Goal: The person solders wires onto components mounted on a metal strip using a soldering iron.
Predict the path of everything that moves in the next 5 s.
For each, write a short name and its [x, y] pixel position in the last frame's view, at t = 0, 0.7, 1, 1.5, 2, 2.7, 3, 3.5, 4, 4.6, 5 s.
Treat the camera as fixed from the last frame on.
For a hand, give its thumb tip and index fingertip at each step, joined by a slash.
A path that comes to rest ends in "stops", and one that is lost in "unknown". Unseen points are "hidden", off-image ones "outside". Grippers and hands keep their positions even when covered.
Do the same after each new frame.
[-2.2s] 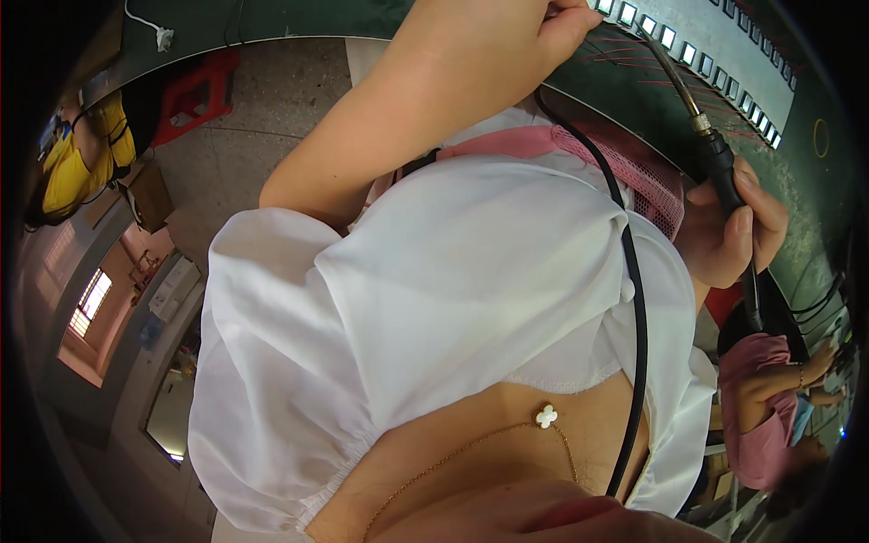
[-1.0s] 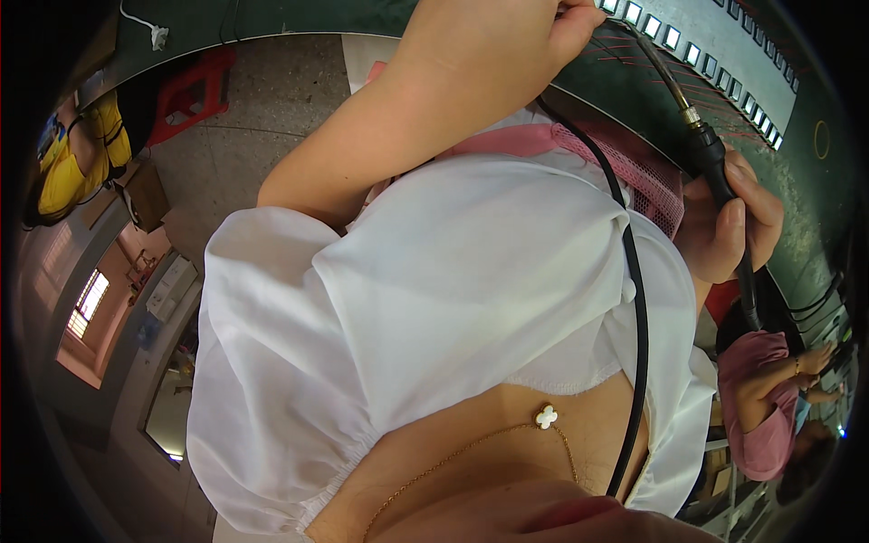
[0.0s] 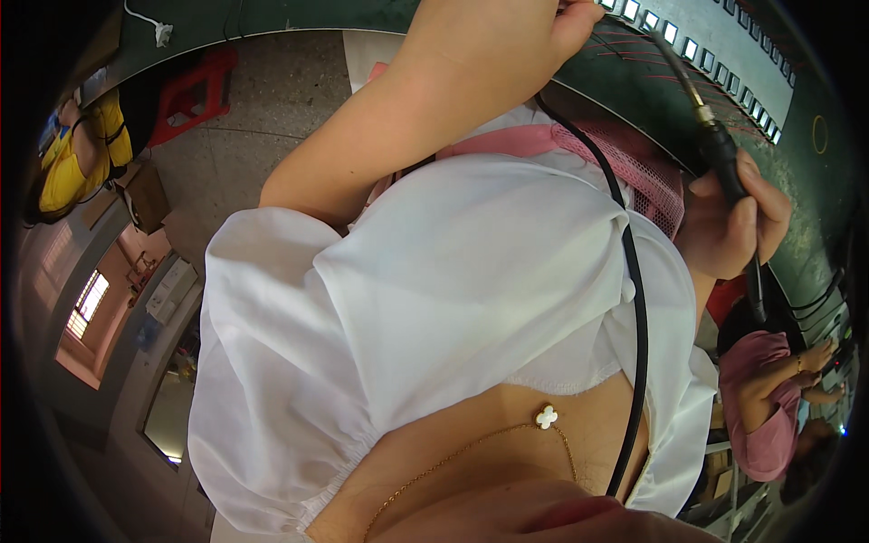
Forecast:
black-handled soldering iron: [717, 144] [726, 146] [733, 162] [727, 165] [710, 150] [705, 148] [725, 162] [727, 144] hidden hidden hidden
thin black wires: [581, 4] [569, 29] [490, 12] [594, 15] [581, 11] [588, 15] [591, 20] [591, 7] [559, 15] stops
left hand: [581, 8]/[562, 7] [582, 25]/[566, 12] [478, 8]/[469, 14] [591, 19]/[567, 15] [582, 16]/[558, 14] [592, 17]/[566, 17] [596, 23]/[570, 22] [599, 19]/[575, 14] [567, 21]/[550, 19] [566, 18]/[546, 14] [564, 18]/[545, 14]
right hand: [744, 198]/[743, 155] [755, 216]/[751, 164] [758, 230]/[758, 180] [751, 229]/[753, 186] [738, 209]/[737, 166] [735, 204]/[733, 165] [749, 226]/[752, 183] [751, 207]/[752, 164] unknown

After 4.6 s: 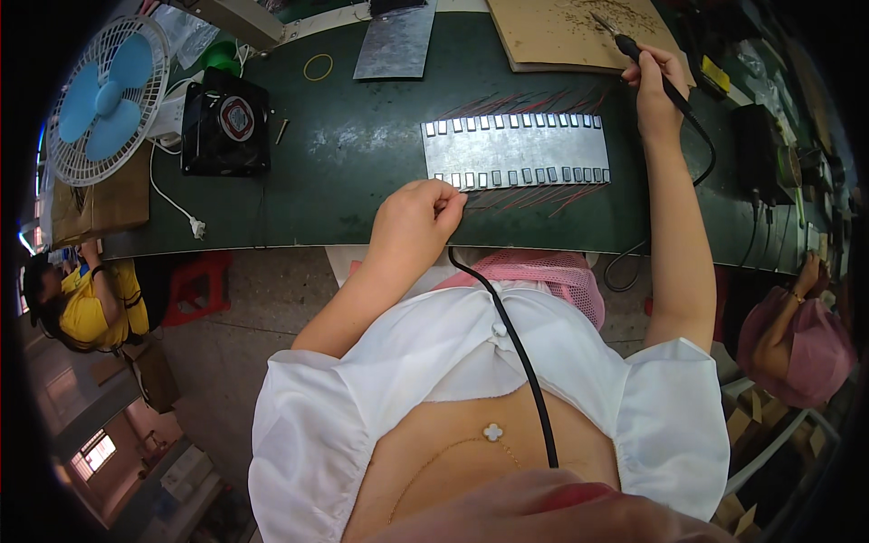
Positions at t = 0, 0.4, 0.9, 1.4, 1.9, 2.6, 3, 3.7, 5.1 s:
black-handled soldering iron: [630, 49] [627, 49] [653, 104] [581, 229] [571, 230] [578, 225] [588, 221] [581, 228] [570, 226]
thin black wires: [454, 195] [454, 196] [463, 196] [473, 196] [472, 193] [468, 197] [473, 195] stops
left hand: [461, 199]/[451, 201] [460, 199]/[450, 201] [470, 193]/[457, 190] [476, 196]/[464, 202] [472, 196]/[461, 200] [464, 199]/[454, 203] [406, 198]/[402, 207] [485, 191]/[473, 197] [478, 191]/[466, 199]
right hand: [642, 53]/[636, 47] [637, 54]/[632, 48] [679, 127]/[669, 106] [610, 248]/[602, 224] [600, 250]/[591, 228] [610, 250]/[600, 223] [619, 246]/[608, 217] [613, 252]/[604, 226] [599, 247]/[590, 223]

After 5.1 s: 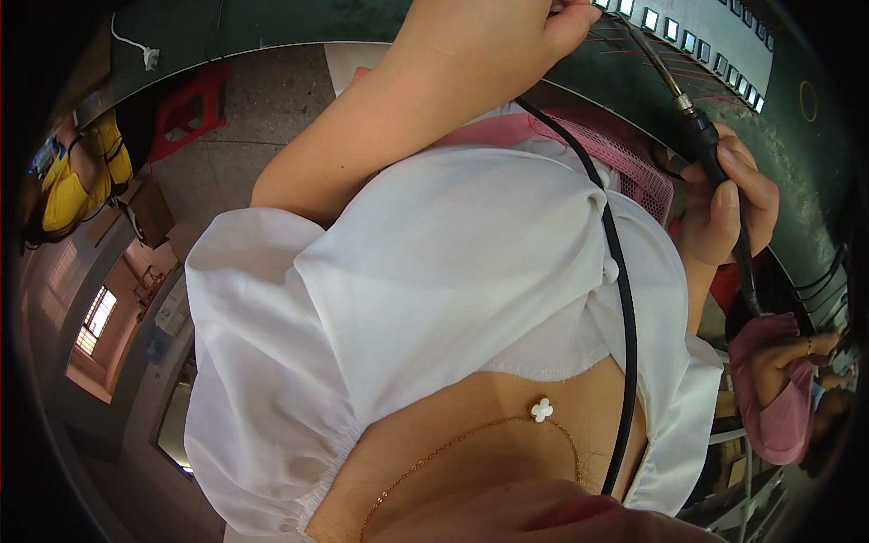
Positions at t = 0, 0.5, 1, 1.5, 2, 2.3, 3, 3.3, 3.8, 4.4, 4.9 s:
black-handled soldering iron: [699, 132] [727, 148] [733, 154] [718, 147] [714, 142] [708, 140] [722, 147] [732, 156] [785, 174] [773, 105] [786, 98]
thin black wires: [576, 5] [582, 9] [586, 10] [590, 11] [594, 8] [593, 9] [598, 13] [548, 14] hidden hidden hidden
left hand: [581, 9]/[555, 13] [582, 11]/[556, 10] [588, 5]/[569, 4] [601, 16]/[579, 14] [601, 12]/[577, 12] [598, 13]/[575, 10] [602, 18]/[582, 17] [552, 17]/[530, 17] outside outside outside
right hand: [726, 187]/[728, 149] [750, 208]/[750, 163] [755, 220]/[761, 172] [742, 210]/[748, 168] [738, 199]/[740, 158] [733, 196]/[737, 157] [744, 207]/[748, 164] [751, 211]/[756, 172] [794, 226]/[798, 192] [797, 150]/[790, 115] [795, 135]/[798, 112]

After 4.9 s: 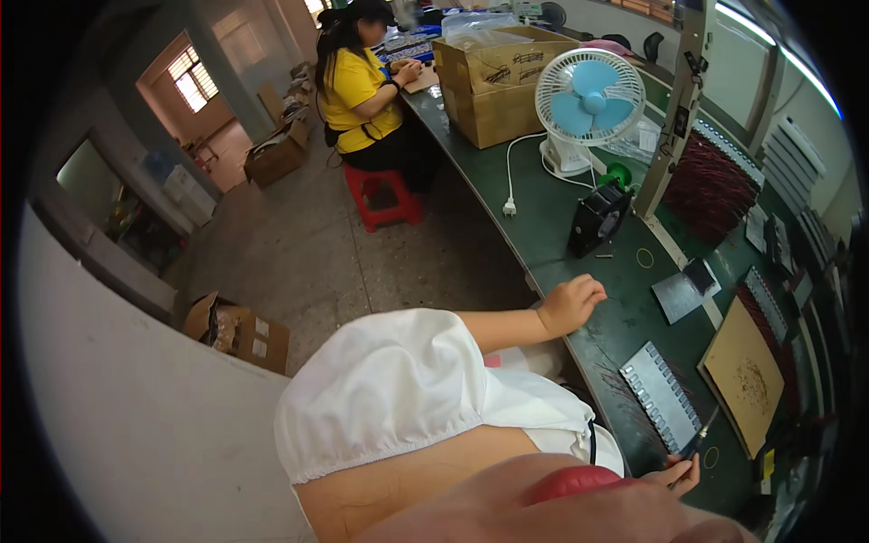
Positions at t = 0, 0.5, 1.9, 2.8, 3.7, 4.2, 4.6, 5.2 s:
black-handled soldering iron: [691, 447] [684, 460] [653, 467] [649, 469] [650, 468] [659, 480] [655, 481] [650, 477]
thin black wires: hidden [567, 272] [625, 405] [631, 408] [634, 407] [628, 409] [632, 411] [639, 414]
left hand: [601, 296]/[598, 293] [600, 292]/[599, 293] [628, 410]/[626, 405] [633, 411]/[628, 406] [634, 410]/[630, 406] [628, 407]/[624, 403] [630, 394]/[627, 393] [640, 417]/[633, 413]
right hand: [689, 463]/[697, 454] [682, 463]/[694, 458] [652, 490]/[663, 477] [650, 492]/[658, 479] [649, 489]/[658, 476] [659, 503]/[667, 489] [658, 505]/[666, 489] [651, 498]/[660, 485]

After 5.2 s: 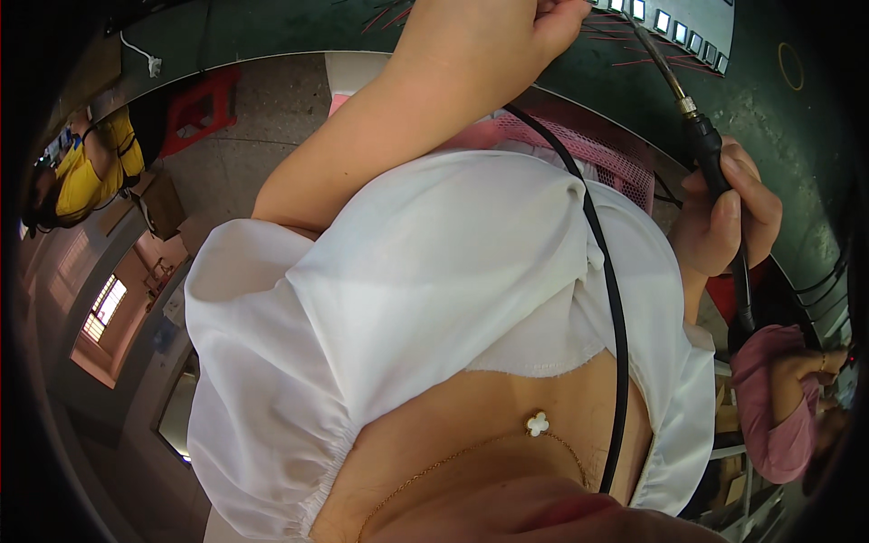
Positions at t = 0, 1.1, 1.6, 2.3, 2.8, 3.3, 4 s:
black-handled soldering iron: [702, 137] [703, 135] [692, 132] [706, 121] [729, 139] [715, 131] [707, 124]
thin black wires: [565, 4] [566, 4] [562, 0] outside outside outside outside
right hand: [729, 198]/[735, 156] [730, 195]/[735, 154] [718, 185]/[722, 149] [734, 184]/[735, 140] [754, 204]/[757, 160] [741, 192]/[745, 153] [729, 177]/[736, 140]

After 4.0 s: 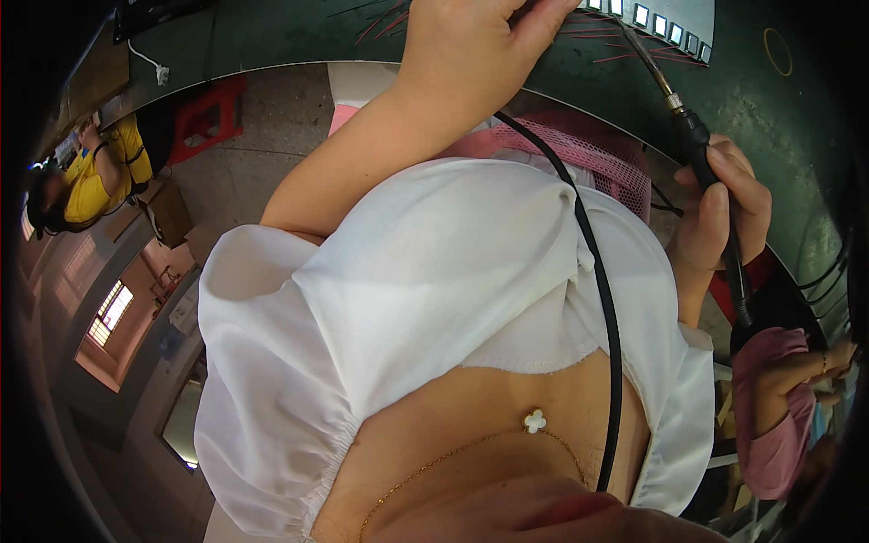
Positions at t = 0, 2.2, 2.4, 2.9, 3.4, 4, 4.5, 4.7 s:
black-handled soldering iron: [690, 133] [726, 171] [729, 175] [764, 212] [747, 244] hidden hidden hidden
thin black wires: [546, 4] [594, 29] hidden hidden hidden [571, 184] [475, 120] [482, 111]
left hand: [557, 1]/outside [606, 28]/[607, 19] [622, 55]/[614, 44] [604, 179]/[622, 155] [582, 222]/[595, 202] [563, 195]/[576, 174] [470, 127]/[477, 115] [472, 118]/[479, 105]
right hand: [712, 184]/[719, 147] [742, 222]/[747, 186] [752, 239]/[756, 198] [780, 249]/[779, 210] [772, 294]/[775, 254] unknown

